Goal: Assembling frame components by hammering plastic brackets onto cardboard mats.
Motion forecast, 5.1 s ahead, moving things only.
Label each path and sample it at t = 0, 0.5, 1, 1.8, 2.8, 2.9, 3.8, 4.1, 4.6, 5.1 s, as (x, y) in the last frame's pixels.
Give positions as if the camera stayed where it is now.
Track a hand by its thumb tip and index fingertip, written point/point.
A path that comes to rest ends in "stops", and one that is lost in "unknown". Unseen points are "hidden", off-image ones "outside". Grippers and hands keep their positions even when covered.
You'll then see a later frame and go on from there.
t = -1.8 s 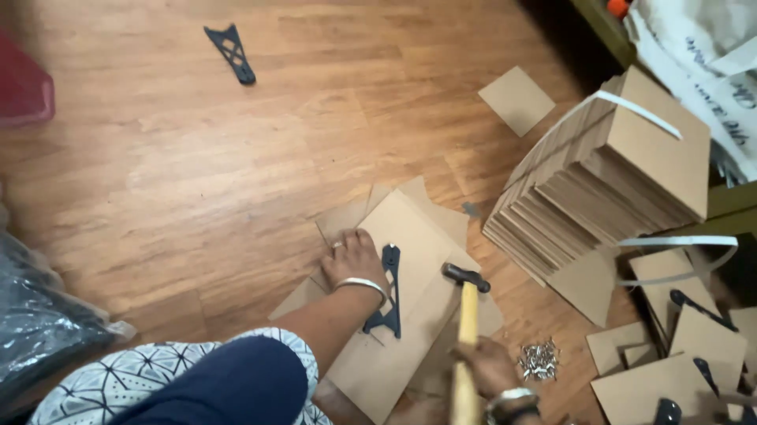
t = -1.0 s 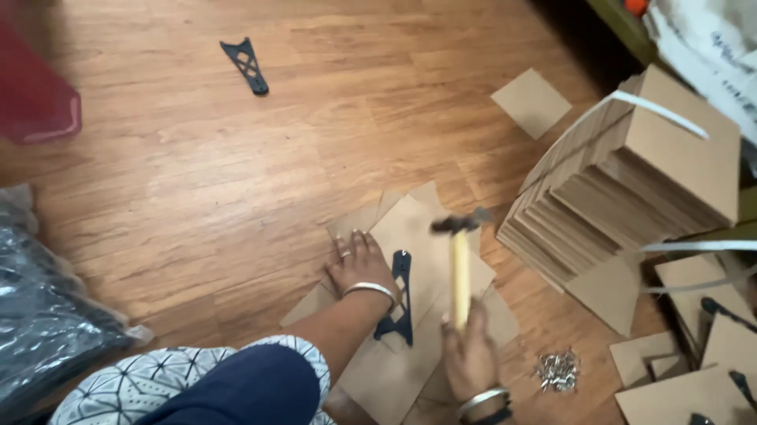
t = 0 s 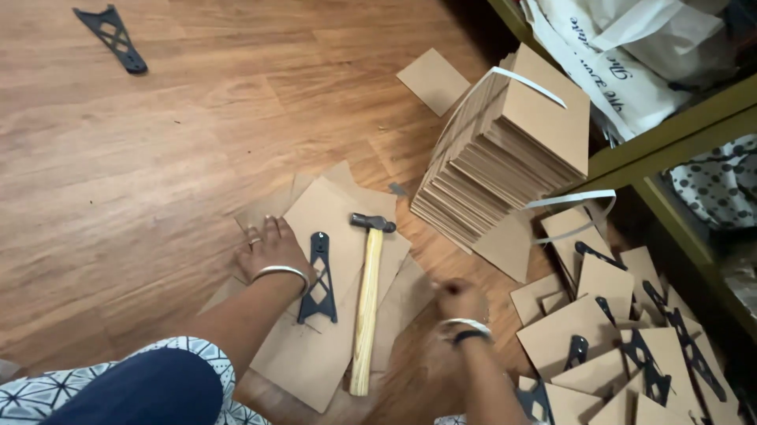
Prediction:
wooden-handled hammer: (369, 287) (369, 287) (369, 287) (369, 287) (361, 269) (388, 242) (399, 270) (397, 270) (408, 266) (374, 274)
black plastic bracket: (318, 280) (318, 280) (318, 280) (318, 280) (318, 280) (318, 280) (335, 260) (323, 261) hidden hidden
small cardboard backing board: (322, 254) (322, 254) (322, 254) (322, 254) (322, 254) (322, 254) (331, 240) (332, 237) (332, 250) (328, 254)
left hand: (309, 266)/(275, 216) (308, 271)/(274, 215) (300, 253)/(278, 219) (308, 254)/(282, 216) (310, 256)/(288, 217) (306, 251)/(285, 220) (367, 293)/(333, 229) (343, 268)/(338, 235) (306, 285)/(273, 220) (314, 307)/(286, 230)
right hand: (435, 283)/(442, 288) (449, 303)/(459, 310) (337, 246)/(342, 241) (350, 250)/(367, 248) (361, 297)/(363, 293) (373, 293)/(368, 292) (362, 303)/(399, 297) (364, 300)/(398, 293) (386, 290)/(399, 298) (370, 315)/(379, 308)

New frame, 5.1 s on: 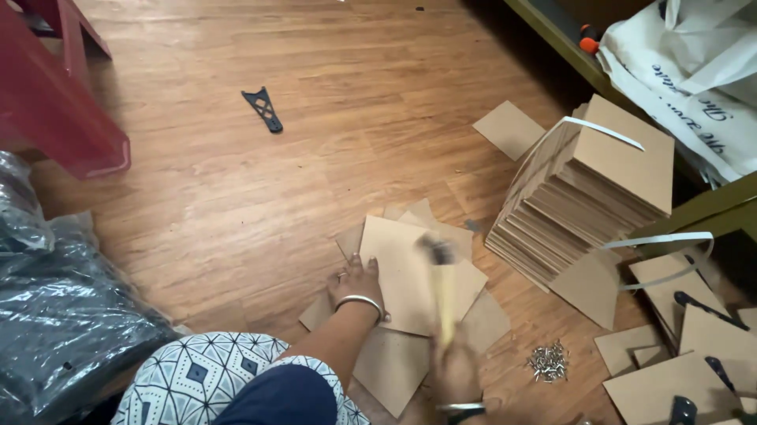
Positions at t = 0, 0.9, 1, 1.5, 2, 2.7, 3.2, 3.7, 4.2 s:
wooden-handled hammer: (444, 297) (445, 273) (457, 264) (478, 317) (466, 328) stops
small cardboard backing board: (402, 275) (402, 275) (402, 275) (415, 290) outside hidden hidden hidden hidden
small cardboard backing board: hidden hidden hidden hidden hidden (591, 279) (557, 279) (588, 292) (598, 349)
left hand: (392, 320)/(372, 255) (383, 293)/(373, 255) (375, 279)/(374, 255) (377, 290)/(361, 275) (363, 296)/(340, 278) (362, 311)/(342, 290) (364, 298)/(346, 281) (388, 306)/(367, 290) (393, 313)/(369, 292)
right hand: (439, 330)/(447, 326) (434, 294)/(444, 316) (438, 292)/(445, 315) (443, 355)/(468, 345) (576, 386)/(545, 362) (576, 288)/(611, 316) (547, 288)/(563, 303) (551, 267)/(551, 277) (677, 374)/(668, 380)

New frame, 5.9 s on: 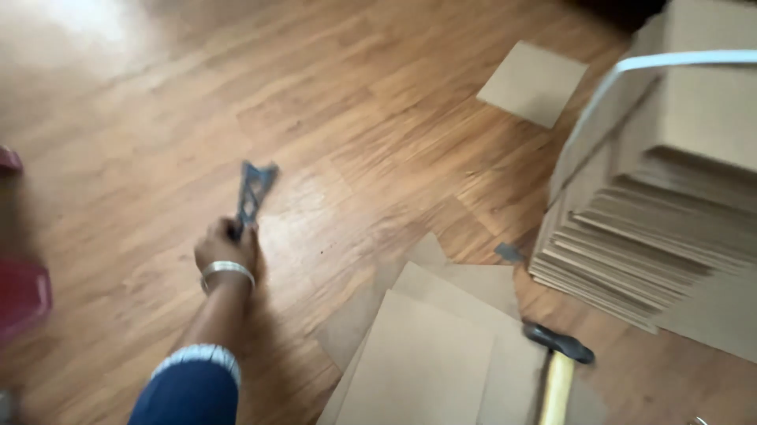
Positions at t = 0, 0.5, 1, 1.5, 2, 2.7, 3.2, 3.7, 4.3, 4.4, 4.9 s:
black plastic bracket: (251, 198) outside outside outside outside outside outside outside outside stops
left hand: (253, 227)/(239, 229) outside outside/(405, 413) outside/(409, 378) outside/(404, 377) outside/(400, 379) outside/(400, 380) outside/(393, 376) outside/(389, 377) stops

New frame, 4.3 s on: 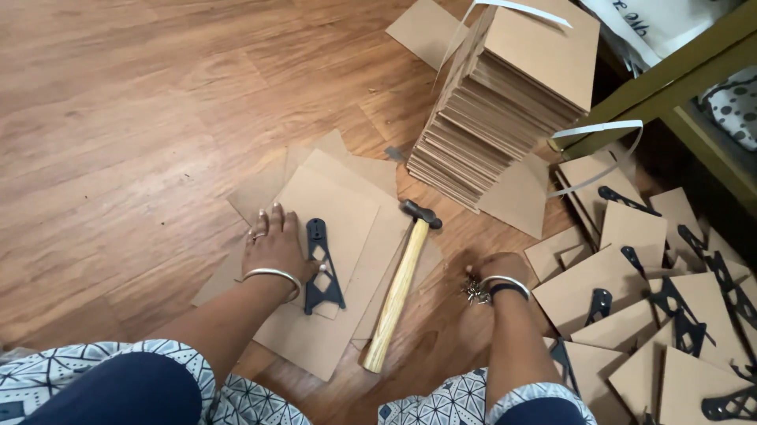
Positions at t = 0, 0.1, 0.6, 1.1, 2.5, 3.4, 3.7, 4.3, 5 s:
wooden-handled hammer: (401, 274) (401, 274) (401, 274) (401, 274) (412, 271) (373, 246) (375, 259) (374, 252) (374, 252)
left hand: (321, 266)/(288, 210) (321, 265)/(288, 210) (321, 266)/(287, 210) (319, 265)/(287, 212) (324, 264)/(283, 204) (331, 261)/(267, 204) (321, 257)/(265, 204) stops
right hand: (470, 267)/(485, 268) (466, 269)/(485, 272) (350, 230)/(350, 231) (324, 216)/(324, 216) (397, 284)/(401, 295) (389, 294)/(400, 286) (388, 313)/(402, 303) (391, 270)/(391, 284) (494, 252)/(505, 260)

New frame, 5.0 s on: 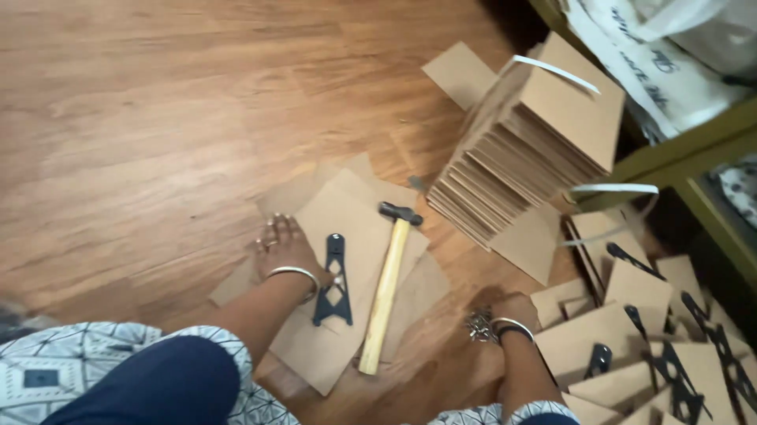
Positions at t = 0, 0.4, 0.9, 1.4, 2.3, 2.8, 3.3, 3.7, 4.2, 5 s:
wooden-handled hammer: (388, 276) (388, 276) (388, 276) (388, 276) (393, 277) (415, 267) (451, 263) (441, 271) (436, 249) (411, 262)
left hand: (336, 278)/(281, 213) (335, 277)/(283, 214) (334, 279)/(285, 215) (325, 269)/(285, 214) (332, 277)/(288, 216) (338, 281)/(289, 214) (344, 282)/(288, 216) (340, 283)/(291, 219) stops
right hand: (495, 293)/(504, 303) (490, 296)/(500, 304) (360, 248)/(359, 250) (346, 246)/(348, 248) (386, 279)/(412, 281) (428, 318)/(434, 283) (426, 298)/(441, 276) (416, 313)/(427, 298) (421, 293)/(429, 285) (347, 268)/(354, 250)

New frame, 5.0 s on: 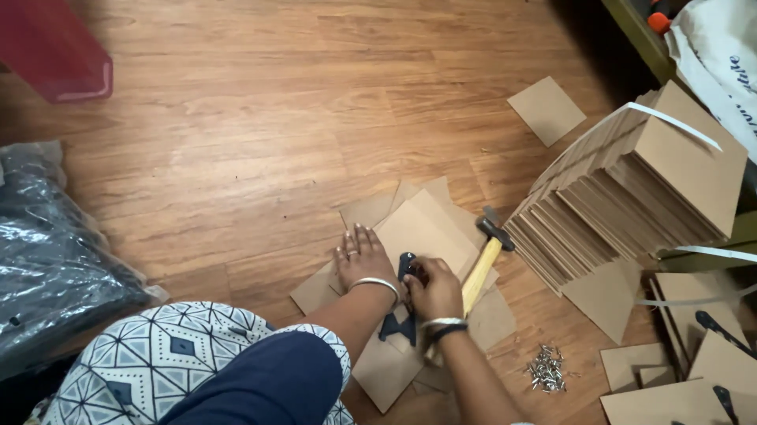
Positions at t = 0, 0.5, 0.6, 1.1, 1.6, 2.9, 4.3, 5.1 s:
left hand: (404, 285)/(364, 226) (400, 287)/(362, 223) (401, 289)/(363, 223) (403, 282)/(362, 223) (407, 283)/(365, 222) (406, 285)/(366, 223) (389, 263)/(368, 226) (408, 264)/(402, 238)
right hand: (406, 277)/(415, 262) (408, 275)/(408, 260) (409, 275)/(408, 261) (405, 273)/(410, 258) (409, 273)/(413, 262) (410, 272)/(412, 261) (417, 275)/(413, 271) (444, 288)/(453, 284)

